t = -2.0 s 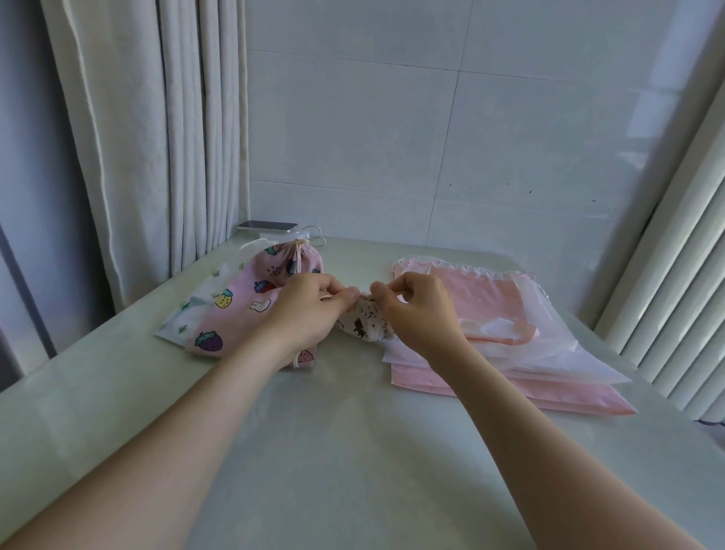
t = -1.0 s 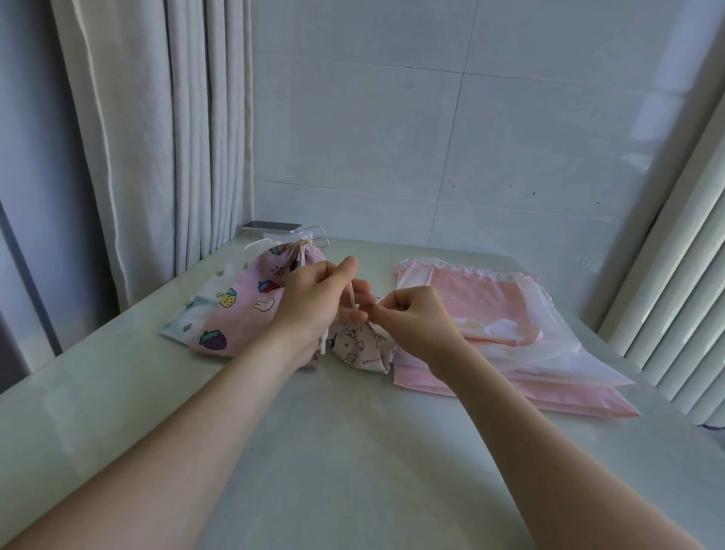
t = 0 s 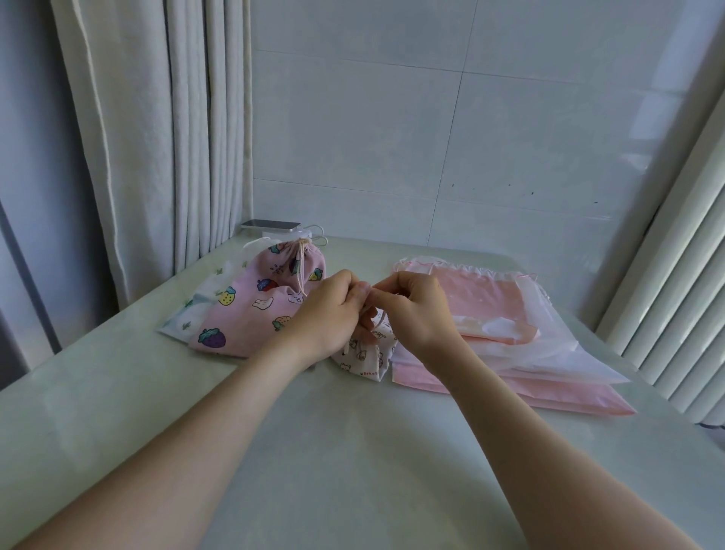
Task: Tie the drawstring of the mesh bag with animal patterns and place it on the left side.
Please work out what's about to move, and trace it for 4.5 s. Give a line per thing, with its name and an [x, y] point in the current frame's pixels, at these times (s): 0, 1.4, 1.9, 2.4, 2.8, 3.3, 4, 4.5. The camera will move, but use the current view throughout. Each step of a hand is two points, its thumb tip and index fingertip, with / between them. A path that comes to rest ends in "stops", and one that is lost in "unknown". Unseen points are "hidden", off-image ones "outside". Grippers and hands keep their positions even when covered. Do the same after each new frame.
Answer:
white cat-print drawstring bag: [366, 350] [366, 348] [373, 345] [364, 343] [363, 338] [363, 338] [361, 323] [370, 323]
left hand: [363, 282]/[363, 303] [375, 323]/[372, 326] [386, 313]/[381, 321] [370, 297]/[375, 302] [372, 293]/[374, 305] [373, 301]/[368, 294] [361, 282]/[364, 278] [371, 288]/[374, 281]
right hand: [372, 295]/[370, 304] [392, 296]/[377, 284] [406, 274]/[402, 252] [365, 315]/[372, 291] [375, 299]/[364, 296] [391, 304]/[372, 300] [373, 297]/[369, 297] [379, 293]/[379, 294]

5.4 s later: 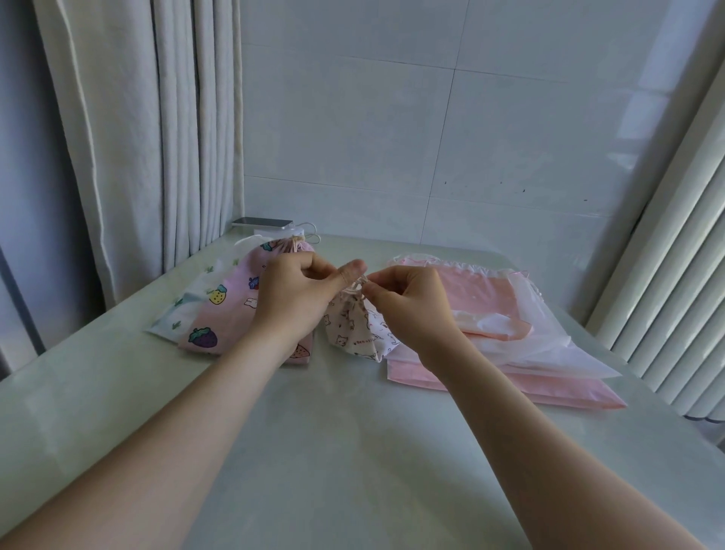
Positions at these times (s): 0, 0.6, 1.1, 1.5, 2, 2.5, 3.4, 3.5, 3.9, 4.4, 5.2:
white cat-print drawstring bag: [356, 324] [364, 328] [365, 321] [365, 326] [366, 318] [367, 303] [298, 316] [294, 315] [273, 330] [232, 311] [232, 311]
small pink drawstring bag: [480, 301] [480, 301] [480, 301] [480, 301] [480, 301] [480, 301] [480, 301] [480, 301] [480, 301] [480, 301] [442, 293]
left hand: [363, 260]/[337, 284] [366, 284]/[349, 289] [361, 290]/[348, 293] [338, 301]/[304, 320] [322, 291]/[297, 313] [363, 297]/[345, 254] [273, 230]/[267, 271] [265, 234]/[256, 266] [246, 283]/[249, 264] [342, 276]/[354, 276] [437, 304]/[432, 291]
right hand: [369, 286]/[364, 289] [375, 287]/[372, 286] [392, 289]/[386, 276] [400, 298]/[394, 283] [410, 291]/[410, 279] [416, 263]/[414, 241] [338, 258]/[337, 255] [325, 263]/[313, 256] [294, 301]/[282, 289] [381, 291]/[370, 266] [454, 295]/[479, 273]

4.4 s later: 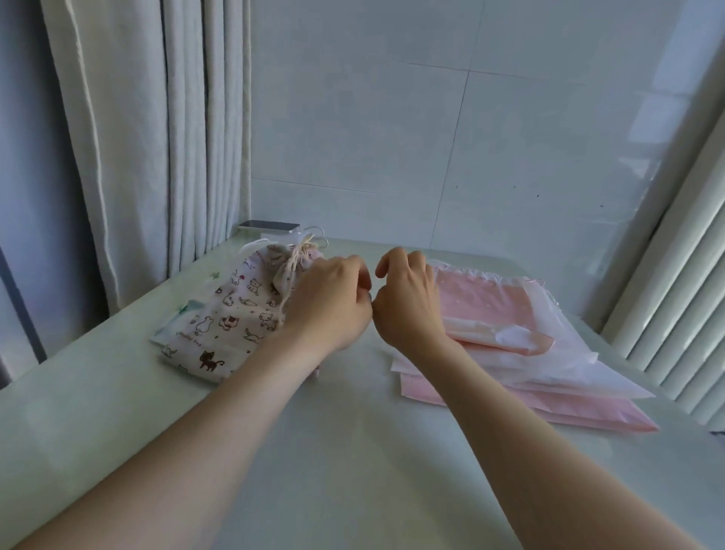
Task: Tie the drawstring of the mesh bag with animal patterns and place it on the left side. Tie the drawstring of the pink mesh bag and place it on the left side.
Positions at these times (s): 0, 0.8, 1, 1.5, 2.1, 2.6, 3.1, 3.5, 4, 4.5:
small pink drawstring bag: [488, 313] [454, 304] [452, 295] [453, 245] [407, 288] [404, 296] [401, 285] stops
left hand: [354, 284]/[366, 284] [451, 314]/[446, 300] [451, 306]/[462, 300] [465, 284]/[463, 280] [367, 237]/[375, 264] [353, 280]/[350, 271] [354, 284]/[357, 277] [341, 263]/[336, 265] [320, 252]/[330, 256] [348, 252]/[356, 257]
right hand: [394, 300]/[382, 274] [469, 305]/[495, 282] [473, 284]/[477, 286] [459, 245]/[448, 247] [462, 306]/[422, 281] [424, 279]/[452, 300] [475, 317]/[474, 298] [476, 302]/[464, 301] [488, 289]/[482, 287] [494, 294]/[490, 277]

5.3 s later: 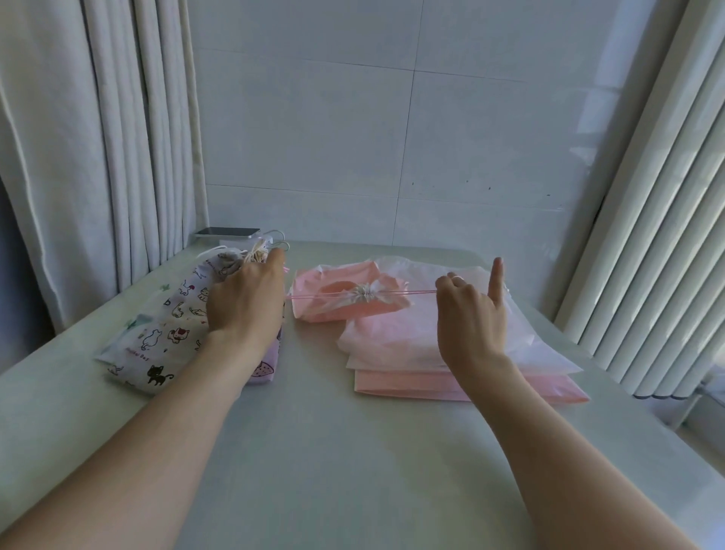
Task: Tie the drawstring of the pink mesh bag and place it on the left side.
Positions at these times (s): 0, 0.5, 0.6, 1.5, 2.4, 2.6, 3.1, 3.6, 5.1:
small pink drawstring bag: [347, 290] [358, 291] [358, 290] [352, 286] [374, 298] [382, 297] [381, 310] [378, 311] [366, 313]
left hand: [248, 283]/[274, 252] [315, 311]/[317, 292] [315, 301]/[308, 301] [364, 317]/[327, 315] [331, 304]/[339, 301] [350, 302]/[366, 294] [358, 312]/[369, 275] [380, 330]/[364, 257] [390, 314]/[396, 321]
right hand: [473, 314]/[453, 313] [432, 310]/[423, 311] [434, 309]/[425, 310] [393, 292]/[388, 288] [387, 321]/[393, 340] [392, 331]/[390, 351] [428, 318]/[396, 294] [412, 284]/[406, 283] [399, 278]/[398, 265]

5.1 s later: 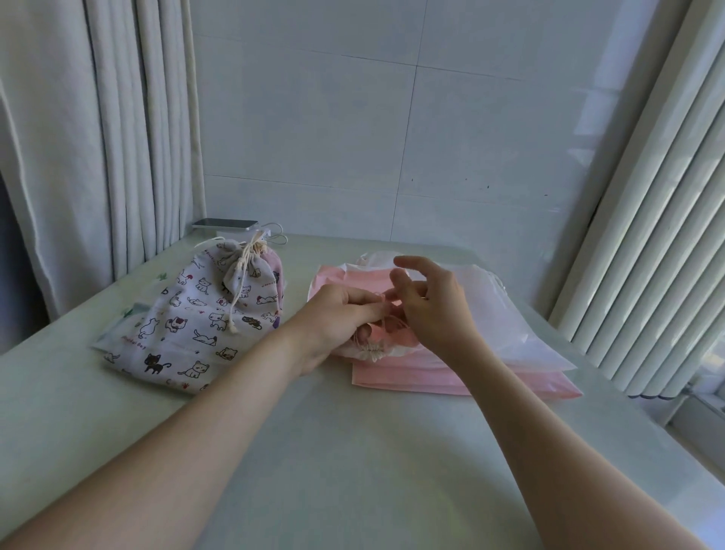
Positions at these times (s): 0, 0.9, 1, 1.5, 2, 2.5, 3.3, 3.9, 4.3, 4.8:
small pink drawstring bag: [365, 306] [360, 298] [367, 298] [352, 289] [358, 293] [352, 292] [347, 283] [359, 292] [366, 298] [368, 303]
left hand: [389, 308]/[394, 315] [362, 317]/[367, 316] [377, 320]/[368, 289] [347, 305]/[355, 301] [357, 282]/[353, 302] [359, 267]/[361, 311] [364, 293]/[365, 303] [356, 294]/[349, 310] [360, 285]/[357, 303] [344, 259]/[347, 287]
right hand: [398, 273]/[397, 260] [375, 309]/[367, 310] [378, 310]/[375, 313] [363, 302]/[351, 312] [385, 288]/[369, 297] [384, 288]/[372, 297] [384, 288]/[373, 298] [391, 291]/[384, 294] [378, 287]/[387, 306] [371, 293]/[392, 315]

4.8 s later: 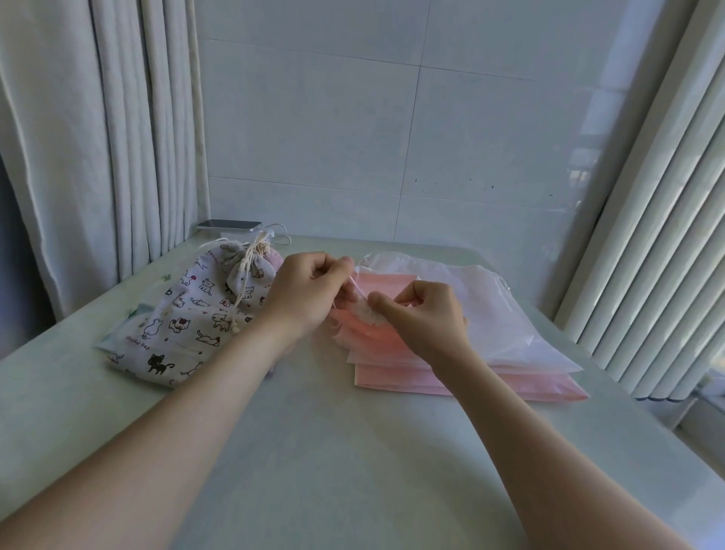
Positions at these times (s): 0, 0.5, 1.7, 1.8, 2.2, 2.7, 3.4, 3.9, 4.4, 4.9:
small pink drawstring bag: [372, 304] [376, 302] [373, 303] [372, 304] [380, 304] [367, 295] [371, 292] [375, 288] [367, 302] [370, 311]
left hand: [347, 260]/[350, 287] [355, 266]/[360, 296] [370, 327]/[371, 333] [371, 334]/[372, 337] [374, 330]/[375, 343] [371, 307]/[373, 321] [378, 305]/[381, 309] [386, 313]/[389, 311] [370, 319]/[363, 277] [369, 294]/[373, 286]
right hand: [374, 294]/[396, 315] [374, 303]/[374, 306] [399, 305]/[386, 296] [399, 298]/[389, 287] [434, 265]/[424, 246] [391, 299]/[388, 287] [375, 312]/[375, 302] [398, 305]/[381, 307] [384, 305]/[370, 307] [382, 304]/[376, 308]

